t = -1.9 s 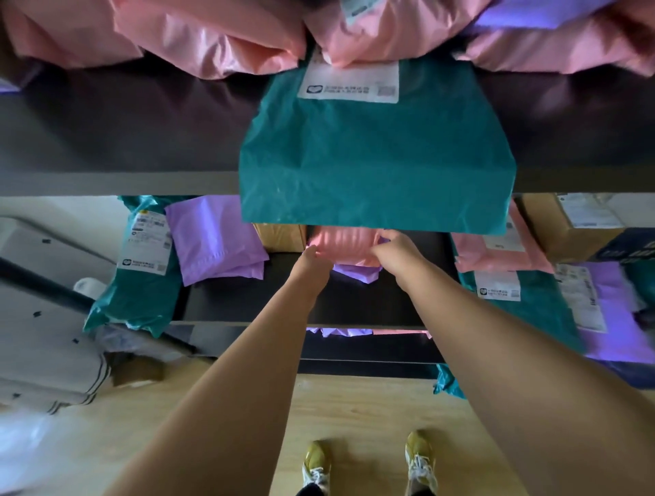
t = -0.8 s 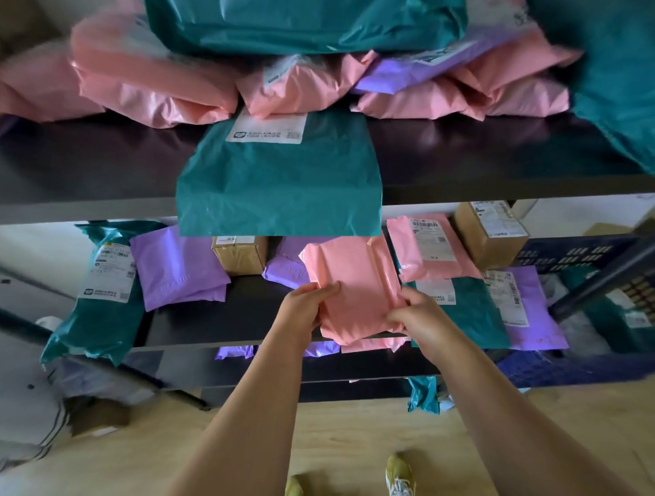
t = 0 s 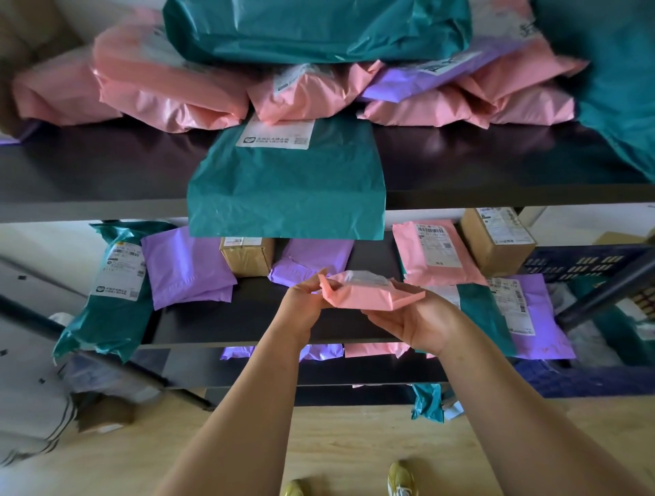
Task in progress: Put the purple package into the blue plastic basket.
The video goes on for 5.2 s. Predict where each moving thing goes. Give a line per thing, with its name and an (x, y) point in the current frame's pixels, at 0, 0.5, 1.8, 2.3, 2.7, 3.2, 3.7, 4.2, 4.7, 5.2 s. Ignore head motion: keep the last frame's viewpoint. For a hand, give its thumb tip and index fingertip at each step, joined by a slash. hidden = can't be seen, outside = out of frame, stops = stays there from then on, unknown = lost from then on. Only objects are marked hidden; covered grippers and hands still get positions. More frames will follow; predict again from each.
small pink mailer package: (366, 291) (373, 287) (380, 296) (382, 282) (392, 277) (444, 252) (456, 243) (450, 243) (430, 246) (430, 246)
purple package with handwritten sticker: (310, 260) (310, 260) (310, 260) (310, 260) (310, 260) (310, 260) (310, 260) (350, 255) (288, 261) (262, 262)
left hand: (339, 294)/(342, 274) (329, 273)/(340, 277) (347, 259)/(326, 250) (366, 304)/(363, 302) (371, 298)/(367, 296) (416, 274)/(414, 269) (427, 254)/(430, 257) (325, 276)/(327, 266) (281, 286)/(278, 268) (281, 300)/(287, 268)
right hand: (385, 284)/(370, 288) (384, 301)/(384, 289) (415, 289)/(404, 293) (414, 289)/(407, 287) (418, 299)/(417, 292) (452, 282)/(460, 274) (469, 269)/(470, 263) (428, 264)/(429, 266) (334, 286)/(340, 283) (333, 293)/(338, 274)

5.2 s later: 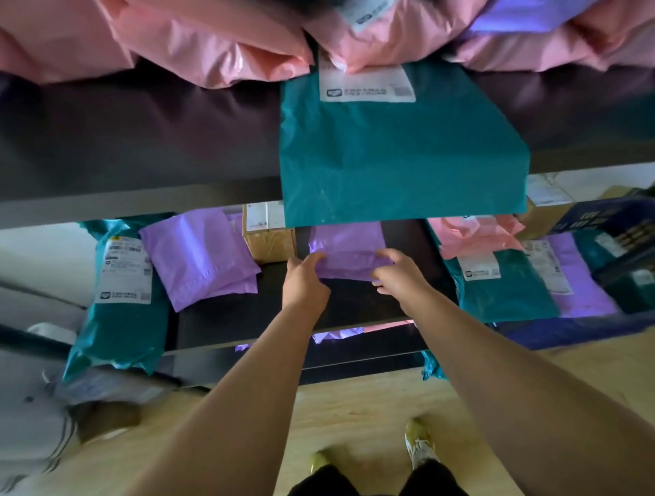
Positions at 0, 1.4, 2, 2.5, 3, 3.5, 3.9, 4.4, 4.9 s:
purple package with handwritten sticker: (348, 251) (388, 280) (408, 281) (403, 254) (406, 254) (422, 262) (493, 311) (630, 353) outside
left hand: (319, 286)/(320, 251) (385, 280)/(374, 275) (410, 261)/(407, 254) (391, 257)/(347, 250) (395, 268)/(392, 267) (410, 282)/(404, 282) (473, 324)/(471, 322) (604, 356)/(599, 351) outside
right hand: (377, 274)/(375, 252) (450, 262)/(446, 253) (427, 273)/(423, 272) (447, 265)/(442, 261) (453, 264)/(444, 258) (469, 283)/(460, 277) (530, 344)/(526, 336) outside outside

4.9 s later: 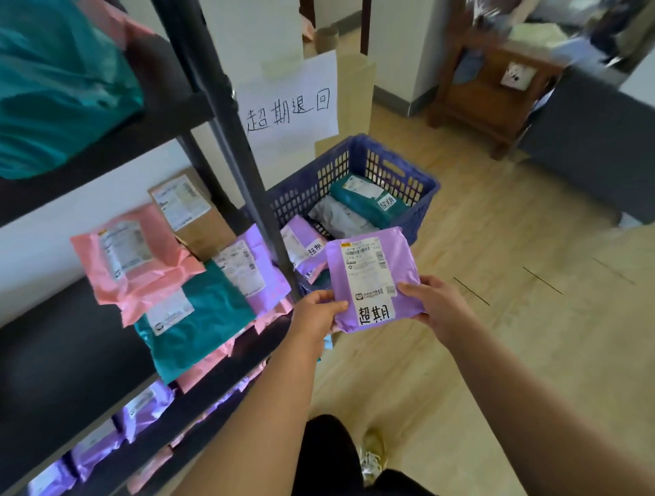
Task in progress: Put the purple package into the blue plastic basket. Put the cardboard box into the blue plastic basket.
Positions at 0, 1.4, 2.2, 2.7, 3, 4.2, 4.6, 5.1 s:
purple package with handwritten sticker: (374, 279) (341, 197) (328, 222) (331, 222) (331, 222) (331, 222) (331, 222) hidden
left hand: (345, 308)/(340, 297) (330, 222)/(321, 226) (320, 257)/(307, 240) (318, 253)/(307, 231) (328, 252)/(317, 231) (225, 395)/(203, 371) outside outside
right hand: (399, 286)/(401, 281) (358, 202)/(358, 195) (344, 222)/(343, 219) (351, 214)/(348, 204) (355, 209)/(353, 200) (267, 326)/(258, 301) (77, 448)/(71, 413) outside

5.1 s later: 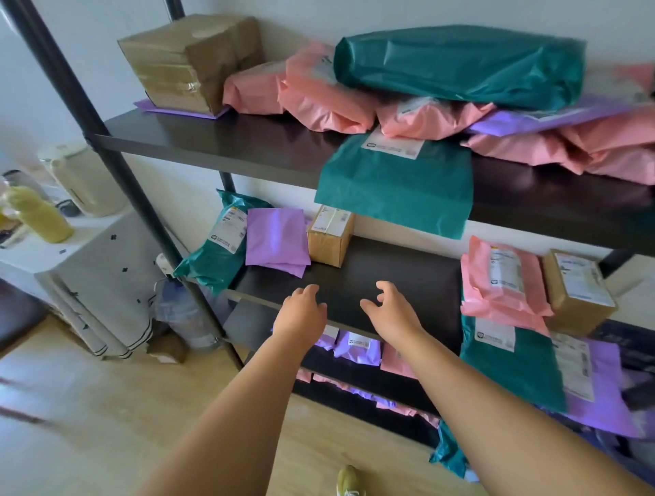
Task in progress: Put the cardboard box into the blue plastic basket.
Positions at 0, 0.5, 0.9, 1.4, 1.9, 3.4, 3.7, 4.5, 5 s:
small cardboard box with white label: (331, 234) (331, 234) (329, 243) (334, 249) (334, 283) (363, 286) (412, 288) (444, 269) (419, 272)
left hand: (321, 300)/(314, 280) (308, 259)/(306, 252) (306, 236)/(304, 226) (308, 241)/(311, 242) (314, 268)/(305, 281) (349, 275)/(341, 286) (403, 283)/(392, 288) (432, 260)/(428, 264) (365, 263)/(365, 255)
right hand: (364, 297)/(379, 279) (346, 255)/(357, 249) (334, 232)/(350, 231) (336, 240)/(356, 237) (333, 275)/(346, 287) (353, 294)/(372, 301) (409, 287)/(417, 296) (451, 264)/(459, 263) (424, 264)/(422, 271)

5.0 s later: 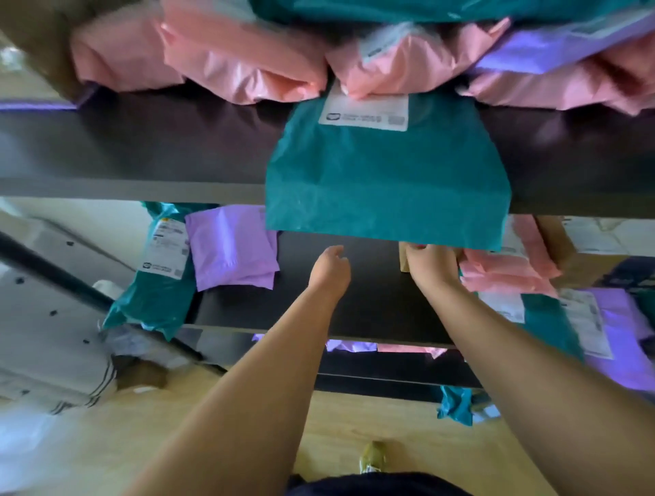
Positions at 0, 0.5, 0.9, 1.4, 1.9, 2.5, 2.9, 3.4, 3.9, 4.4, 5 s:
small cardboard box with white label: (407, 256) (424, 235) stops
purple package with 20元 label and handwritten sticker: (231, 244) (228, 244) (237, 246) (239, 248) (258, 259) (220, 276) (245, 286) (265, 280) (266, 284) (292, 294) (458, 379)
left hand: (343, 262)/(341, 249) (189, 279)/(194, 258) (195, 274)/(203, 261) (187, 274)/(199, 263) (240, 253)/(250, 264) (205, 277)/(210, 269) (212, 285)/(224, 281) (234, 291)/(239, 291) (234, 290)/(237, 288) (262, 297)/(265, 296) (431, 368)/(435, 369)
right hand: (413, 247)/(411, 257) (266, 261)/(280, 249) (248, 254)/(268, 245) (240, 262)/(254, 261) (261, 284)/(267, 270) (224, 317)/(238, 290) (252, 293)/(260, 290) (278, 288)/(277, 291) (282, 290)/(281, 294) (310, 307)/(308, 311) (494, 425)/(485, 418)

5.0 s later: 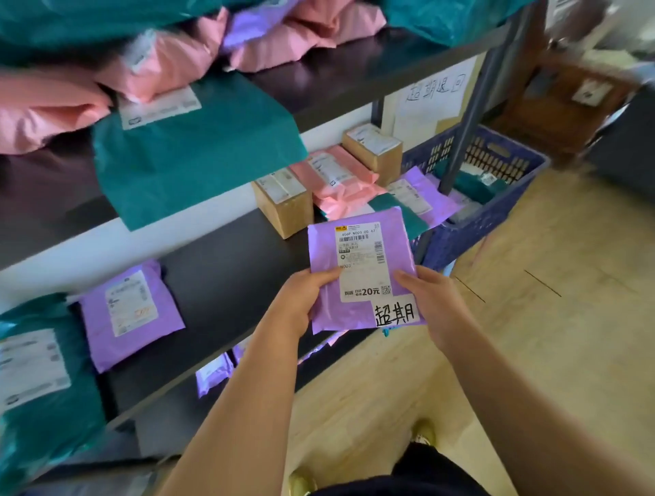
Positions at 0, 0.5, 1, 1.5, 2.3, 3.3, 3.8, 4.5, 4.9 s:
purple package with 20元 label and handwritten sticker: (363, 271) (508, 222) (551, 188) (515, 164) (447, 175) (446, 186) (446, 186) (446, 186) hidden
left hand: (342, 273)/(346, 274) (479, 229)/(475, 228) (517, 202)/(518, 200) (494, 176)/(484, 183) (446, 189)/(444, 191) (468, 178)/(450, 178) (491, 198)/(482, 200) (383, 293)/(357, 295) (272, 341)/(255, 343)
right hand: (395, 277)/(389, 278) (546, 228)/(538, 223) (583, 195)/(575, 188) (537, 167)/(537, 158) (467, 177)/(460, 171) (478, 166)/(463, 158) (504, 184)/(487, 175) (404, 263)/(379, 248) (289, 291)/(267, 280)

